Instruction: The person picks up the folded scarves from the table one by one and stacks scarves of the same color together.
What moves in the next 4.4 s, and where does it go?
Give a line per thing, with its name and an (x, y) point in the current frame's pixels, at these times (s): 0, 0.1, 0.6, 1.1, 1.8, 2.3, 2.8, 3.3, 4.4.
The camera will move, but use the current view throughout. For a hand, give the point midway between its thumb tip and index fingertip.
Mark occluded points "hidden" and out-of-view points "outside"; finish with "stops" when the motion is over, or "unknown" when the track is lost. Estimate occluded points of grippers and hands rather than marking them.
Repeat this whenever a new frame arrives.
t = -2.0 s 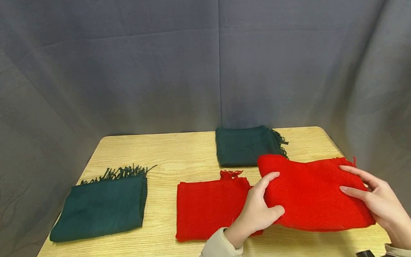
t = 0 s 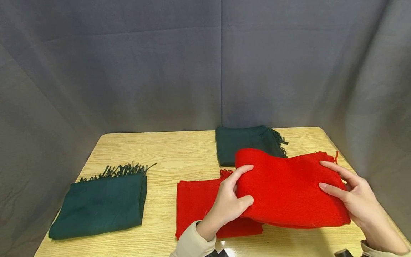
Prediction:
folded red scarf: (292, 189) (289, 189) (282, 188) (272, 189) (257, 188) (246, 188) (234, 187) (223, 190) (215, 203)
left hand: (251, 178) (249, 178) (241, 178) (231, 181) (218, 182) (209, 182) (199, 183) (189, 183) (183, 198)
right hand: (314, 169) (312, 169) (306, 169) (296, 170) (282, 169) (270, 170) (260, 169) (250, 173) (240, 183)

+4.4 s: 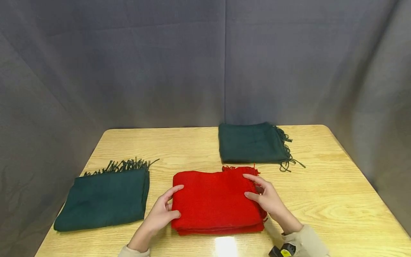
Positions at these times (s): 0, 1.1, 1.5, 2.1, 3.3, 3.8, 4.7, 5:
folded red scarf: (217, 200) (217, 201) (216, 201) (216, 201) (216, 200) (216, 200) (212, 195) (210, 192)
folded red scarf: (220, 231) (220, 231) (220, 231) (220, 231) (217, 230) (217, 230) (215, 226) (212, 223)
left hand: (185, 194) (178, 194) (177, 191) (182, 188) (192, 188) (191, 187) (188, 181) (186, 179)
right hand: (242, 181) (249, 185) (256, 183) (253, 183) (239, 185) (239, 185) (238, 180) (236, 178)

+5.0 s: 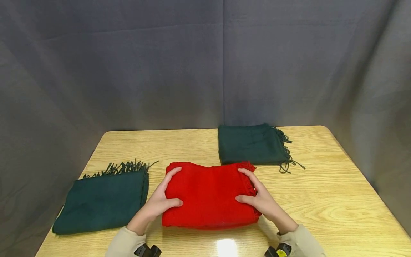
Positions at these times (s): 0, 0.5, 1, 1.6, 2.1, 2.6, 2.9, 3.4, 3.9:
folded red scarf: (209, 194) (208, 189) (203, 183) (198, 176) (194, 167) (191, 160) (190, 157) (186, 149) (184, 144)
folded red scarf: (210, 227) (208, 222) (203, 215) (198, 207) (194, 197) (191, 189) (190, 185) (186, 176) (184, 170)
left hand: (185, 181) (183, 176) (179, 170) (174, 163) (171, 155) (168, 148) (168, 145) (166, 138) (163, 132)
right hand: (236, 180) (235, 175) (230, 169) (226, 162) (222, 154) (219, 147) (218, 143) (213, 137) (210, 132)

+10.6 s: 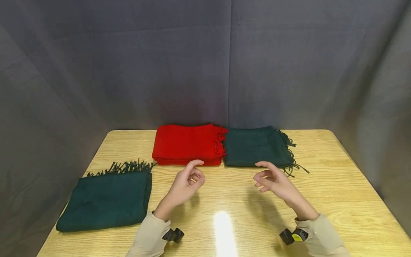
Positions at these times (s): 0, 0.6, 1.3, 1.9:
left hand: (206, 169) (223, 158) (234, 142) (231, 137)
right hand: (253, 169) (263, 161) (272, 145) (276, 138)

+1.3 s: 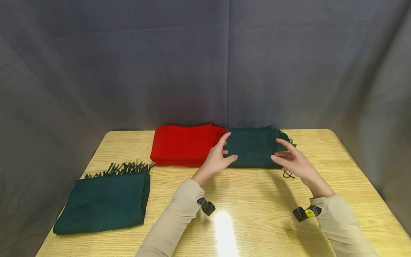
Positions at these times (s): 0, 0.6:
right hand: (272, 146) (276, 138)

